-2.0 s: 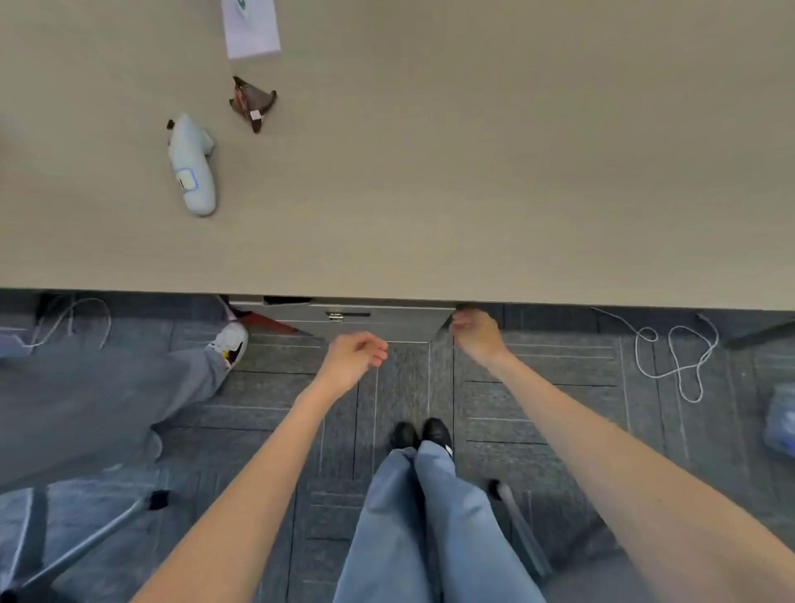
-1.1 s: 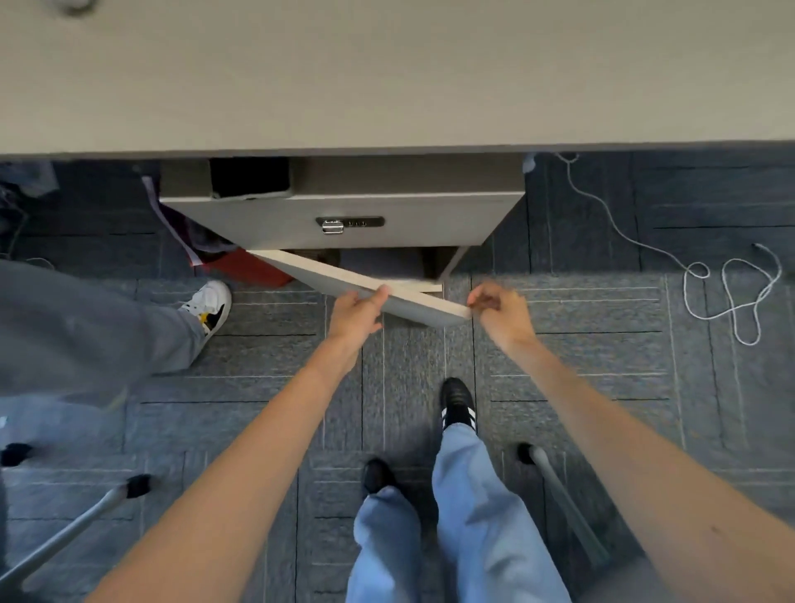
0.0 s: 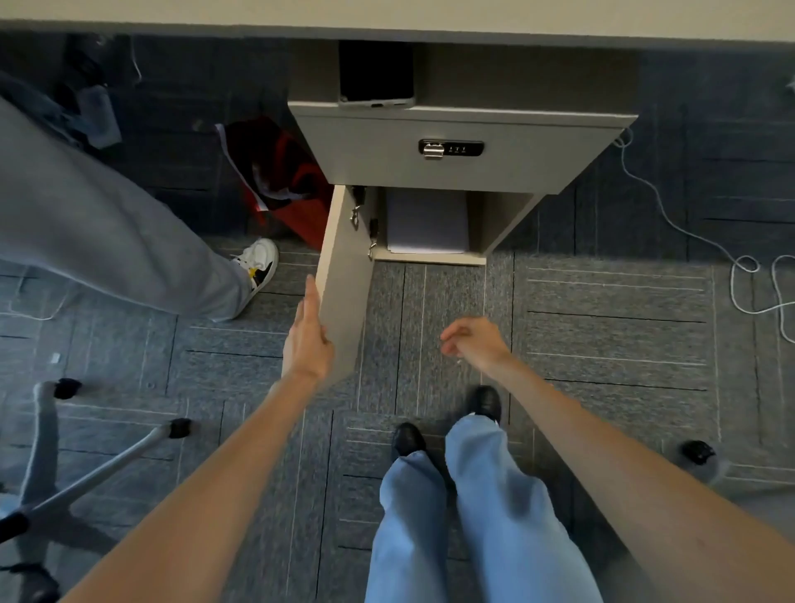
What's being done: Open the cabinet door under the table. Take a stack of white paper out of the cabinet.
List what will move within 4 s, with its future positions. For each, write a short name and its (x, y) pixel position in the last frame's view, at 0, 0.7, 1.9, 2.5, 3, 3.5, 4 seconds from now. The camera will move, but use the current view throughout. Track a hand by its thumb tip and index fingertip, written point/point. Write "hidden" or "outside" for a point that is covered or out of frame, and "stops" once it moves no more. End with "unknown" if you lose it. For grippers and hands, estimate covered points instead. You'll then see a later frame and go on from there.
beige cabinet door: (345, 283) (323, 267) stops
stack of white paper: (427, 220) (427, 220) (428, 208) (428, 205) (431, 215) (455, 265) (520, 367)
left hand: (320, 337)/(308, 274) (411, 282)/(422, 275) (410, 229)/(390, 223) (400, 217)/(399, 218) (401, 231)/(395, 224) (416, 277)/(410, 276) (433, 373)/(421, 376)
right hand: (458, 343)/(441, 346) (467, 298)/(452, 300) (452, 227)/(466, 219) (457, 215)/(458, 212) (458, 225)/(461, 219) (495, 287)/(489, 280) (572, 408)/(556, 390)

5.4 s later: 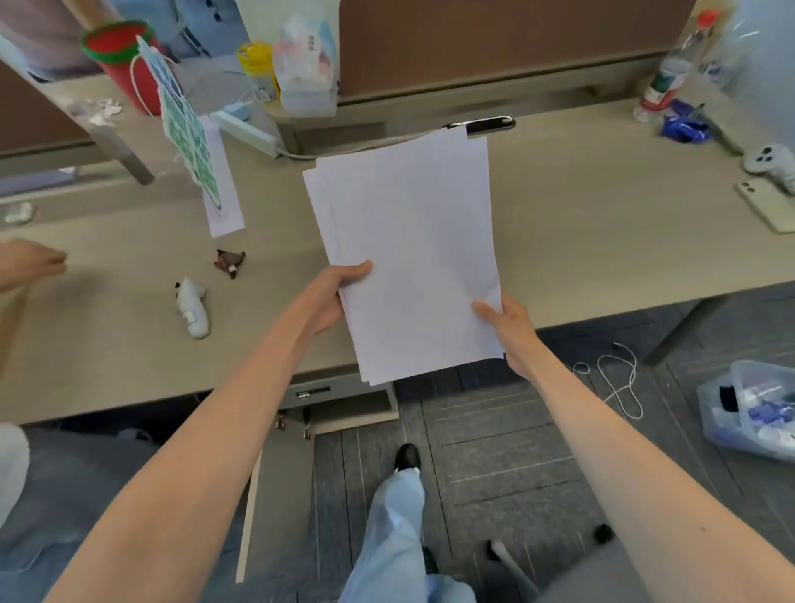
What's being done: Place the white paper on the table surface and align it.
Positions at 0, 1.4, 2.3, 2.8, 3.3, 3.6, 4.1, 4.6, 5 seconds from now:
stack of white paper: (412, 255) (412, 146) (413, 148) (394, 160) (370, 207) (373, 221) stops
left hand: (375, 267)/(384, 261) (375, 108)/(376, 108) (380, 131)/(375, 113) (356, 129)/(357, 123) (349, 168)/(350, 170) (350, 183)/(344, 184) (329, 188)/(316, 194) (332, 207)/(324, 198) (404, 255)/(402, 231)
right hand: (476, 302)/(471, 288) (444, 154)/(440, 135) (441, 143)/(437, 138) (409, 121)/(404, 120) (390, 167)/(389, 171) (395, 184)/(401, 184) (407, 189)/(413, 185) (410, 195)/(411, 191) (399, 178)/(398, 161)

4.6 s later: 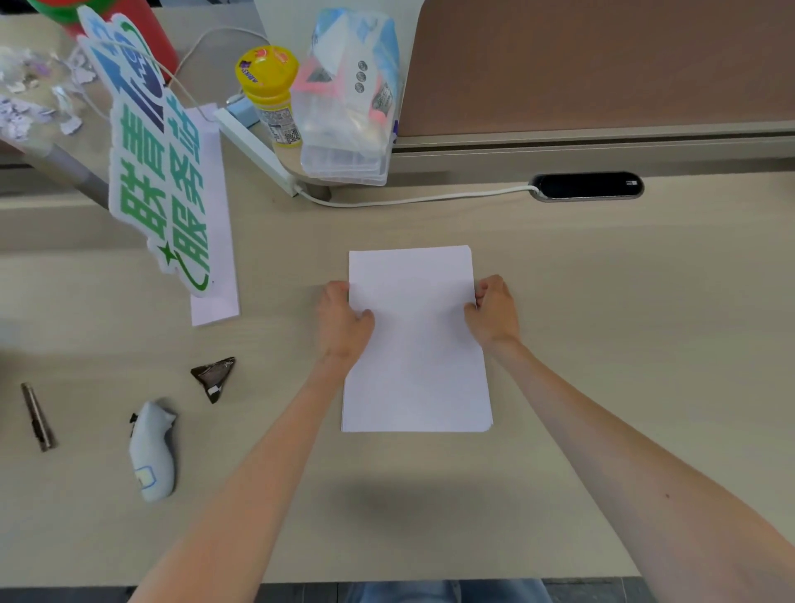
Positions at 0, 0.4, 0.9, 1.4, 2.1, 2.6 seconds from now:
left hand: (362, 316)/(351, 296) (457, 423)/(457, 371) (464, 430)/(479, 385) (466, 426)/(472, 384) (370, 391)/(356, 367) (365, 405)/(354, 378)
right hand: (476, 308)/(478, 297) (463, 273)/(465, 241) (446, 271)/(453, 246) (447, 270)/(452, 246) (497, 387)/(491, 366) (481, 400)/(483, 370)

